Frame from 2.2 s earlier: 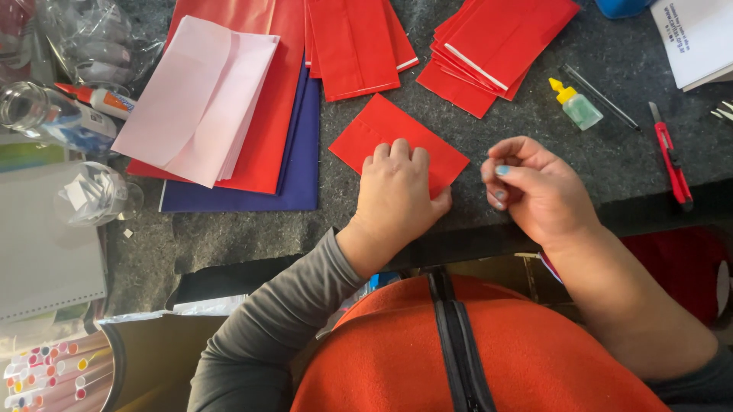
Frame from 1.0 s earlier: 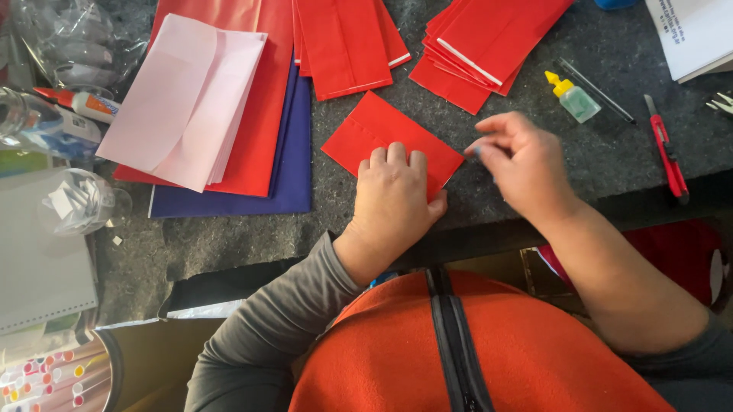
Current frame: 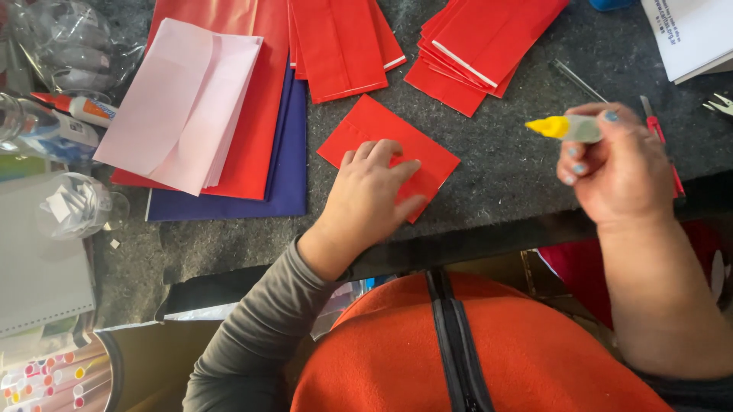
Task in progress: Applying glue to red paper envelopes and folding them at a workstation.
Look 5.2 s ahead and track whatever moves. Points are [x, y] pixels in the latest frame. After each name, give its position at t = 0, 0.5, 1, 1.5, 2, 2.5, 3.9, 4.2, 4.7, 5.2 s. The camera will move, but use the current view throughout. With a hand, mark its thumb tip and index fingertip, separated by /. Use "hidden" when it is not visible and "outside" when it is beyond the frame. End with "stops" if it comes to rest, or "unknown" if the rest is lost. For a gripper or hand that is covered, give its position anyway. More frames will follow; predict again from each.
small glue bottle with yellow nozzle: [573, 128] [537, 142] [515, 157] [484, 165] [489, 160] [486, 159] [483, 168] [459, 202] [447, 218] [530, 156]
left hand: [414, 198]/[418, 164] [430, 193]/[418, 179] [423, 180]/[413, 181] [423, 178]/[411, 179] [422, 175]/[412, 176] [426, 174]/[415, 177] [426, 176]/[415, 178] [425, 179]/[415, 180] [428, 182]/[416, 183] [429, 176]/[419, 178]
right hand: [604, 124]/[582, 126] [571, 138]/[543, 129] [544, 156]/[524, 143] [484, 167]/[493, 148] [477, 165]/[493, 146] [476, 164]/[492, 148] [472, 172]/[485, 163] [449, 207]/[462, 195] [440, 223]/[448, 212] [527, 165]/[533, 154]

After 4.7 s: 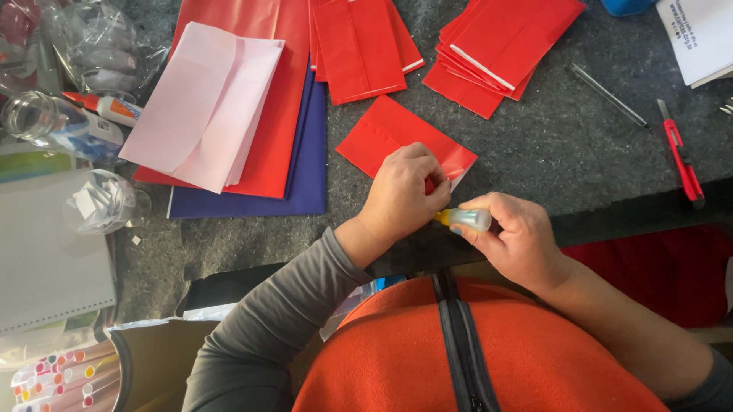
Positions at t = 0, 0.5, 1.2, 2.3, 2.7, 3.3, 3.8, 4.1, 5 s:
small glue bottle with yellow nozzle: [467, 219] [551, 158] [588, 122] [580, 133] stops
red paper envelope: [405, 151] [406, 152] [402, 154] [393, 167] [395, 166] [401, 167] [402, 162] stops
left hand: [446, 183]/[435, 184] [447, 177]/[437, 179] [442, 188]/[466, 154] [414, 251]/[403, 240] [415, 241]/[398, 211] [408, 237]/[395, 216] [401, 233]/[395, 228] [413, 230]/[410, 224] [418, 206]/[410, 207]
right hand: [458, 224]/[467, 213] [547, 167]/[552, 157] [583, 134]/[604, 127] [480, 185]/[464, 179] [463, 190]/[446, 163] [461, 202]/[449, 191] [466, 202]/[460, 198] [462, 203]/[461, 196] [462, 201]/[465, 192]

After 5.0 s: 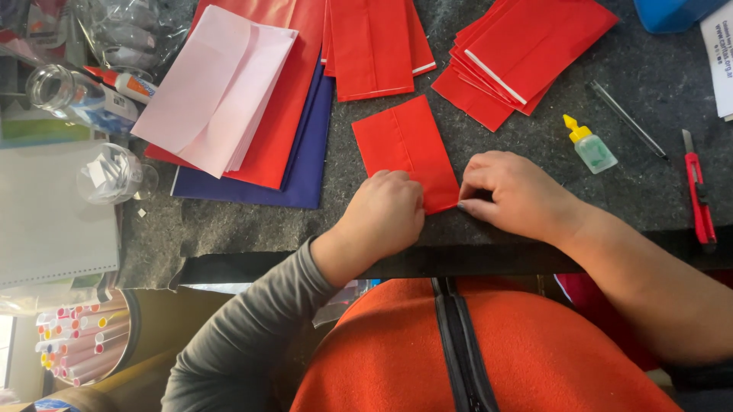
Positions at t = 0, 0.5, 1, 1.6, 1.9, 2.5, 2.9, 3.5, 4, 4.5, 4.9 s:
red paper envelope: [405, 158] [405, 158] [404, 158] [405, 155] [408, 153] [410, 160] [408, 161] [409, 160] [409, 162] [411, 160] [421, 156]
left hand: [419, 208]/[412, 208] [413, 206]/[411, 203] [414, 206]/[410, 202] [417, 207]/[411, 200] [417, 203]/[409, 200] [398, 223]/[388, 222] [394, 224]/[386, 221] [409, 243]/[404, 231] [424, 256]/[427, 217] [404, 255]/[400, 225] [405, 221]/[389, 207]
right hand: [465, 208]/[468, 199] [462, 202]/[467, 196] [459, 198]/[468, 194] [448, 241]/[437, 211] [443, 249]/[433, 206] [445, 234]/[435, 214] [444, 234]/[431, 216] [443, 234]/[424, 217] [445, 236]/[428, 214] [471, 216]/[470, 203] [480, 207]/[482, 181]

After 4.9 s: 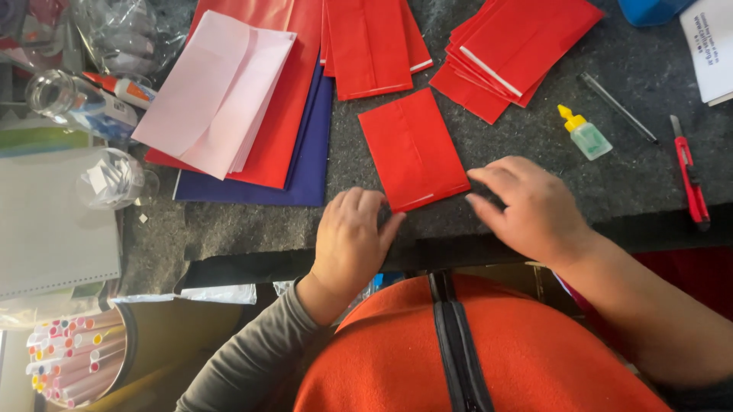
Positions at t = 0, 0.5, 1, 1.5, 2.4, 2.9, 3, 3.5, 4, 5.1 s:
small glue bottle with yellow nozzle: [586, 136] [585, 134] [548, 137] [420, 179] [381, 187] [390, 189] [400, 188] [408, 187] [441, 183] [414, 189]
left hand: [400, 216]/[384, 202] [416, 215]/[405, 209] [397, 231]/[407, 218] [392, 237]/[400, 216] [381, 223]/[372, 223] stops
right hand: [473, 198]/[475, 173] [581, 153]/[603, 141] [561, 151]/[553, 132] [416, 189]/[426, 180] [382, 200]/[388, 194] [391, 202]/[396, 194] [399, 199]/[406, 192] [406, 199]/[414, 192] [435, 193]/[444, 187] [407, 198]/[418, 190]

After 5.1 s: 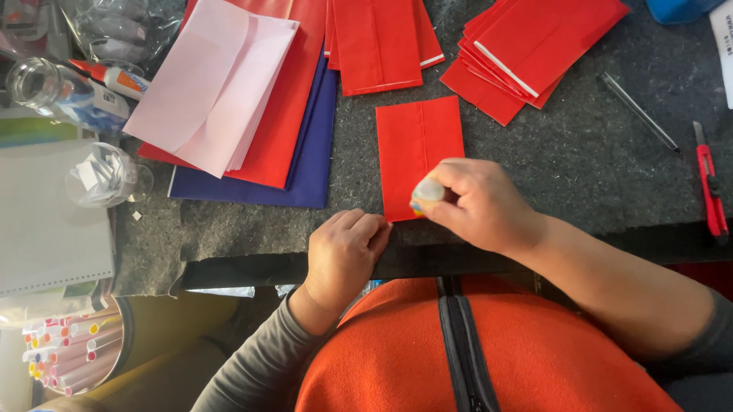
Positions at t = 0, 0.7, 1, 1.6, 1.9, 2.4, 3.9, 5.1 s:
small glue bottle with yellow nozzle: [426, 196] [507, 161] [566, 151] [581, 153] stops
left hand: [390, 226]/[381, 227] [390, 226]/[381, 226] [409, 271]/[430, 249] [429, 270]/[432, 212] [422, 270]/[426, 217] [399, 268]/[397, 225] [453, 290]/[428, 205] [393, 241]/[372, 204]
right hand: [418, 204]/[429, 195] [512, 179]/[509, 155] [555, 162]/[583, 155] [444, 254]/[434, 207] [445, 261]/[439, 199] [448, 258]/[459, 196] [444, 269]/[446, 202] [455, 193]/[457, 154]

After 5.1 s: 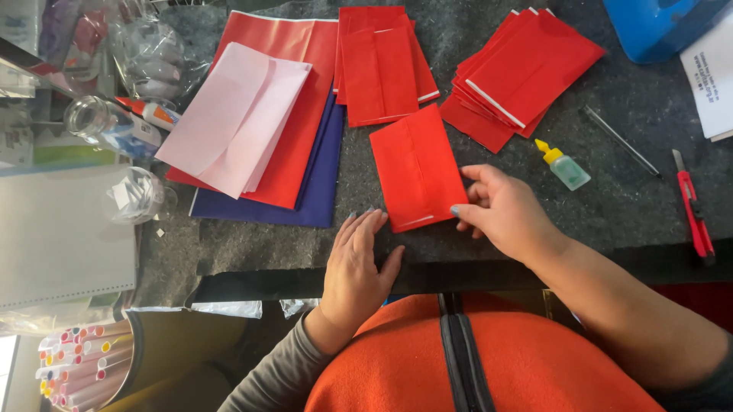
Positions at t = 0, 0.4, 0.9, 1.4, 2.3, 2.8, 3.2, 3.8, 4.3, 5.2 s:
small glue bottle with yellow nozzle: [566, 168] [566, 168] [566, 168] [566, 168] [566, 168] [566, 168] [593, 171] [564, 210] [550, 213] [535, 206]
red paper envelope: [418, 168] [405, 80] [395, 71] stops
red paper envelope: [535, 69] [535, 69] [535, 69] [538, 68] [432, 176] [444, 175] [450, 172] [445, 178] [446, 169] [440, 162]
left hand: [399, 250]/[381, 213] [397, 249]/[377, 210] [397, 250]/[383, 216] [396, 248]/[383, 217] [401, 237]/[398, 210] [439, 245]/[432, 208] [462, 229]/[445, 208] [466, 225]/[454, 202] [464, 208]/[455, 204] [467, 202]/[457, 199]
right hand: [458, 207]/[459, 173] [447, 131]/[448, 103] [503, 122]/[533, 60] [521, 136]/[527, 115] [480, 241]/[466, 229] [558, 180]/[586, 152] [577, 180]/[593, 162] [554, 217]/[556, 195] [542, 222]/[542, 202] [522, 210]/[537, 196]

